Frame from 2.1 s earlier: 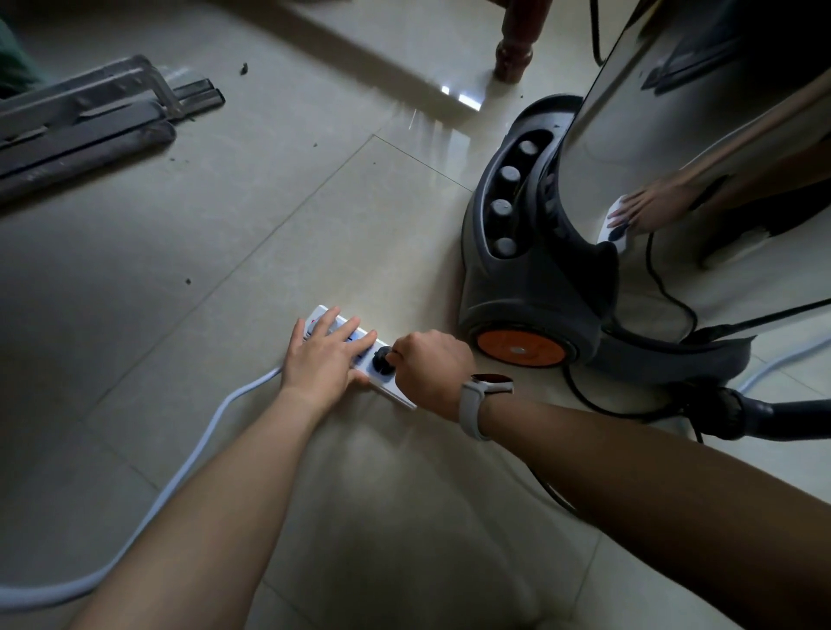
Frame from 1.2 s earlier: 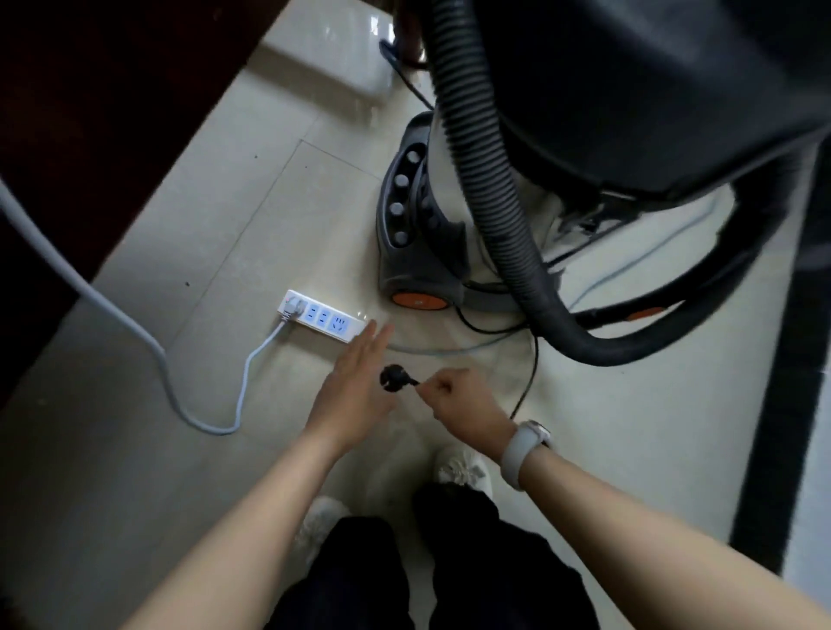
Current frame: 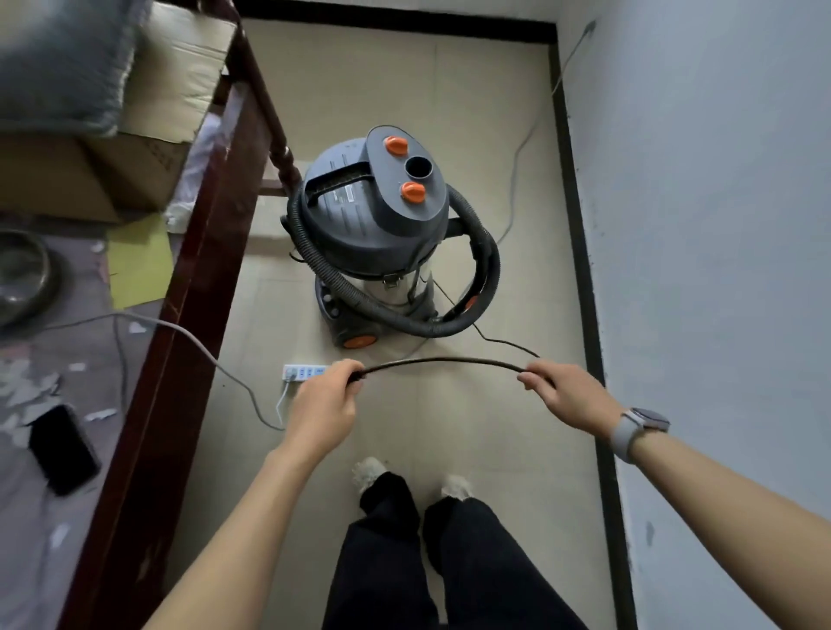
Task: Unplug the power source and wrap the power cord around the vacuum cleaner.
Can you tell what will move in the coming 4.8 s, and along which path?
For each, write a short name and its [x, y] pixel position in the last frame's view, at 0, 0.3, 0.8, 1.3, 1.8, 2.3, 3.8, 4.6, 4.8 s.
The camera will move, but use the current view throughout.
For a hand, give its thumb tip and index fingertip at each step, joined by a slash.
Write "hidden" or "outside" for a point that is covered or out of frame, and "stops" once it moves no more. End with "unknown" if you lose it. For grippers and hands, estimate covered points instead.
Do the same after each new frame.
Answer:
black power cord with plug: [439, 360] [497, 374] [649, 232] [608, 176] [572, 69] outside [361, 453] [262, 143] [258, 97]
left hand: [356, 380]/[363, 372] [449, 395]/[456, 396] [566, 250]/[569, 253] [513, 193]/[518, 202] [497, 91]/[496, 103] outside [281, 385]/[248, 411] [245, 125]/[242, 123] [226, 43]/[223, 45]
right hand: [520, 372]/[526, 387] [538, 364]/[543, 371] [725, 220]/[734, 231] [701, 172]/[711, 150] outside outside [426, 305]/[436, 326] [314, 172]/[300, 157] [257, 128]/[244, 123]

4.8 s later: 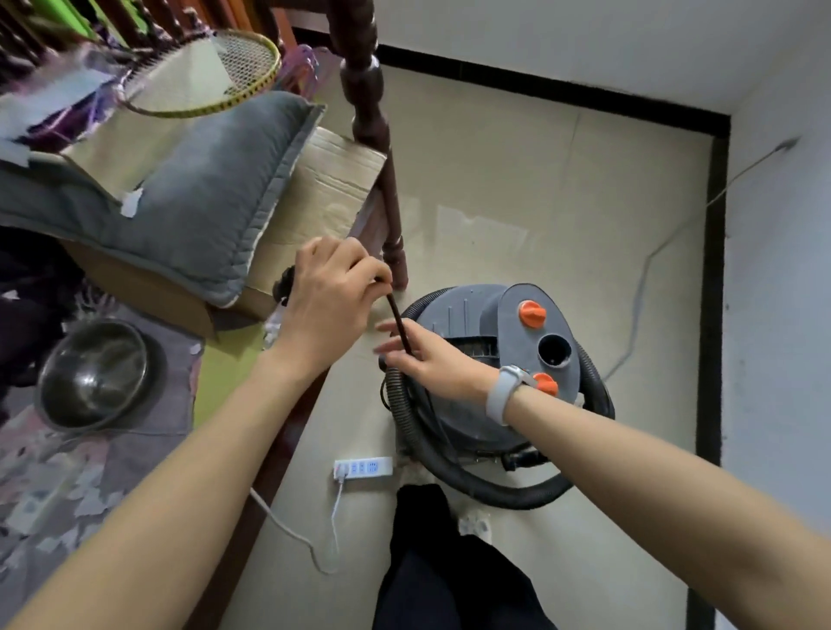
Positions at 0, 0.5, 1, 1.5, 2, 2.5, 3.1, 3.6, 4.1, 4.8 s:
black power cord with plug: [399, 322] [432, 294] [455, 285] [481, 288] [503, 292] [521, 295] [517, 288] [511, 283] stops
grey canister vacuum cleaner with orange knobs: [491, 379] [491, 379] [491, 379] [491, 379] [491, 379] [491, 379] [491, 379] [490, 374] [485, 372] [517, 288]
left hand: [380, 279]/[375, 278] [437, 345]/[441, 324] [389, 324]/[396, 326] [420, 306]/[426, 301] [425, 305]/[426, 300] [472, 288]/[478, 284] [490, 283]/[491, 282] [484, 310]/[485, 293] [476, 364]/[481, 335] [520, 269]/[505, 245]
right hand: [388, 351]/[373, 337] [418, 252]/[414, 253] [515, 243]/[512, 241] [541, 286]/[548, 296] [581, 296]/[577, 300] [561, 315]/[564, 320] [597, 363]/[587, 355] [549, 334]/[563, 318] [495, 407]/[512, 366] [547, 281]/[535, 250]

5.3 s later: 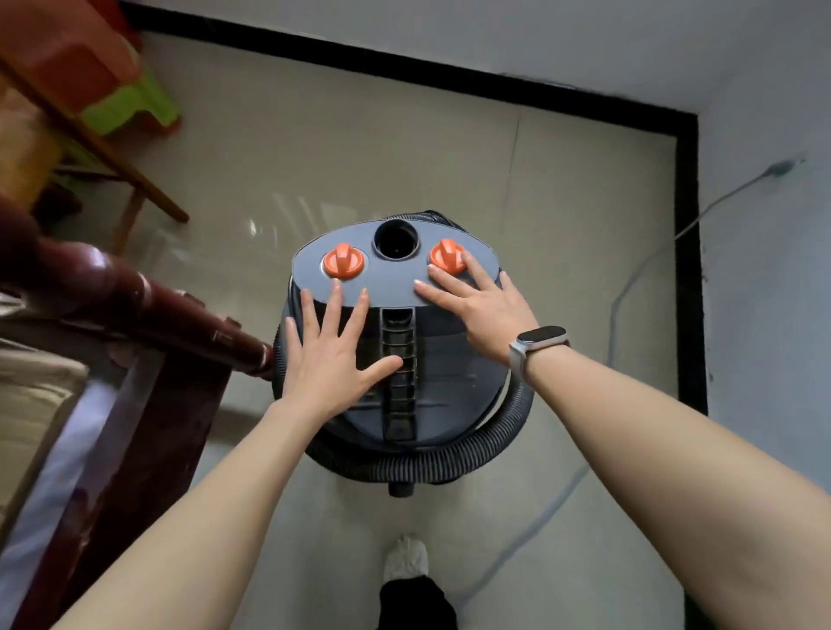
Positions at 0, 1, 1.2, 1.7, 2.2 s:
grey canister vacuum cleaner with orange knobs: [400, 344] [315, 117] [283, 80] [214, 40] outside
left hand: [399, 356]/[360, 285] [306, 100]/[251, 56] [279, 58]/[222, 24] outside outside
right hand: [479, 307]/[417, 270] [313, 126]/[323, 73] [296, 89]/[293, 33] [219, 19]/outside outside

